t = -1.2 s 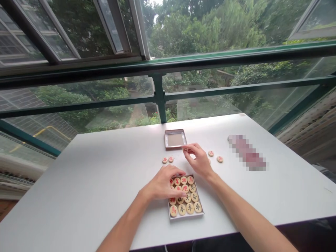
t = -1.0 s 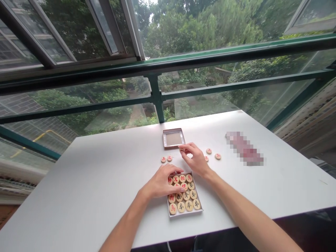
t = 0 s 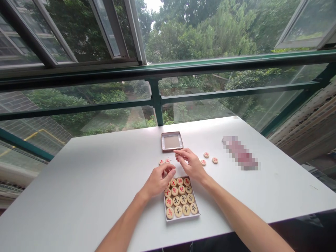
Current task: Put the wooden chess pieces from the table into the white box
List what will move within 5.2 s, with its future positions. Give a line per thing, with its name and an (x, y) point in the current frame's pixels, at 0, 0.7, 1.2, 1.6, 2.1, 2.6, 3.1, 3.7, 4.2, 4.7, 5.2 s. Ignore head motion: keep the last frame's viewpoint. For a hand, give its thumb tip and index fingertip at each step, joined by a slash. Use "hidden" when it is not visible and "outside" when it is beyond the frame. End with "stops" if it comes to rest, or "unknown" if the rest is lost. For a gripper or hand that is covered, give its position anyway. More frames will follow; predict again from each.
round wooden chess piece with red character: (177, 154) (171, 162) (170, 164) (171, 164) (171, 163) (191, 183) (177, 200) stops
left hand: (175, 171)/(176, 170) (171, 165)/(171, 163) (171, 165)/(173, 164) (170, 165)/(170, 161) (170, 164)/(171, 162) (164, 193)/(161, 177) (168, 209)/(168, 193) (168, 208)/(170, 203) (168, 209)/(170, 203) (168, 209)/(170, 203) (167, 207)/(169, 199)
right hand: (178, 156)/(174, 152) (173, 166)/(169, 162) (173, 169)/(167, 163) (173, 168)/(167, 161) (174, 165)/(168, 162) (192, 187)/(189, 182) (181, 205)/(174, 203) (179, 201)/(177, 203) (184, 211)/(175, 209) (188, 206)/(180, 202) (211, 163)/(211, 154)

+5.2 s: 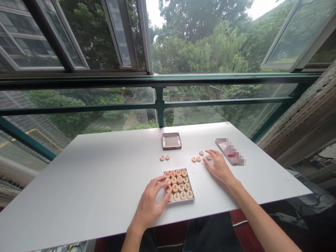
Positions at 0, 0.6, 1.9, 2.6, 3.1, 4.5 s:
round wooden chess piece with red character: (208, 157) (209, 158) (182, 144) (185, 147) (183, 148) (176, 156)
left hand: (168, 192)/(170, 186) (168, 192)/(170, 185) (166, 155)/(166, 154) (185, 172)/(188, 169) (183, 168)/(185, 168) (177, 155)/(177, 156)
right hand: (206, 159)/(206, 151) (207, 158)/(208, 157) (183, 145)/(182, 142) (186, 147)/(183, 146) (184, 149)/(182, 147) (178, 158)/(175, 154)

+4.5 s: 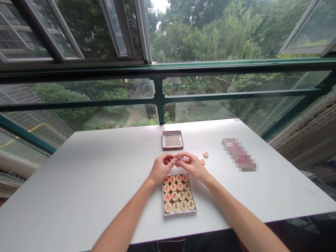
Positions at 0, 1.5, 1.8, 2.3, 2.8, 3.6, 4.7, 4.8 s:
round wooden chess piece with red character: (176, 159) (190, 172) (191, 180) (187, 186) stops
left hand: (178, 158)/(177, 158) (177, 158)/(178, 160) (177, 158)/(178, 160) (177, 158)/(179, 159) (177, 158)/(179, 159) (164, 151)/(165, 149) (167, 159)/(167, 155) (166, 158)/(166, 154)
right hand: (178, 162)/(175, 157) (190, 170)/(191, 170) (192, 180)/(193, 179) (186, 184)/(189, 186) (188, 184)/(190, 186) (195, 169)/(195, 172) (199, 161)/(197, 154) (199, 163)/(197, 155)

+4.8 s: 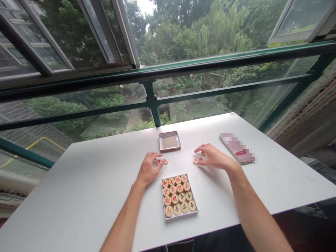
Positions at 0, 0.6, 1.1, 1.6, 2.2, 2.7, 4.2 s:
round wooden chess piece with red character: (195, 161) (188, 155) (174, 163) stops
left hand: (163, 160)/(163, 157) (162, 158)/(163, 156) (174, 164)/(174, 161) stops
right hand: (197, 162)/(195, 155) (189, 159)/(187, 157) (175, 165)/(171, 162) (174, 167)/(170, 161) stops

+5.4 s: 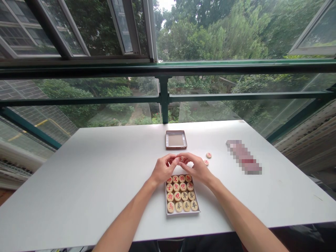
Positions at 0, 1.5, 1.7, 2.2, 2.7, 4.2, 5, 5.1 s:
round wooden chess piece with red character: (178, 160) (183, 158) (184, 158) (185, 160) (193, 187) (186, 198) stops
left hand: (179, 159)/(180, 159) (170, 161)/(172, 158) stops
right hand: (180, 163)/(177, 156) (183, 160)/(181, 158) (183, 159)/(183, 158) (184, 161)/(184, 159) (194, 189)/(196, 185) (189, 200)/(190, 201) (190, 205)/(184, 201) (190, 206)/(184, 200)

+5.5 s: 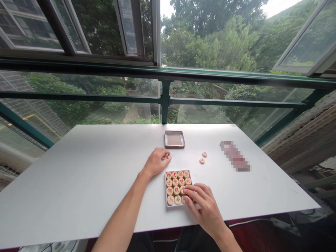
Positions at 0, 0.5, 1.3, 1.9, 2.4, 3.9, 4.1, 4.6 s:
round wooden chess piece with red character: (205, 155) (205, 155) (206, 153) (179, 157) (173, 153) (175, 156) stops
round wooden chess piece with red character: (202, 161) (202, 161) (202, 161) hidden hidden (179, 155) stops
left hand: (169, 158)/(170, 155) (169, 157)/(170, 155) (170, 156)/(170, 154) (177, 156)/(178, 154) (174, 151)/(174, 152) (176, 153)/(176, 152) (177, 155)/(178, 153) (179, 159)/(176, 156)
right hand: (189, 199)/(183, 192) (194, 193)/(189, 188) (204, 153)/(204, 153) (184, 160)/(182, 155) (195, 160)/(193, 156) (181, 157)/(179, 153) (181, 160)/(177, 154) (181, 160)/(178, 155)

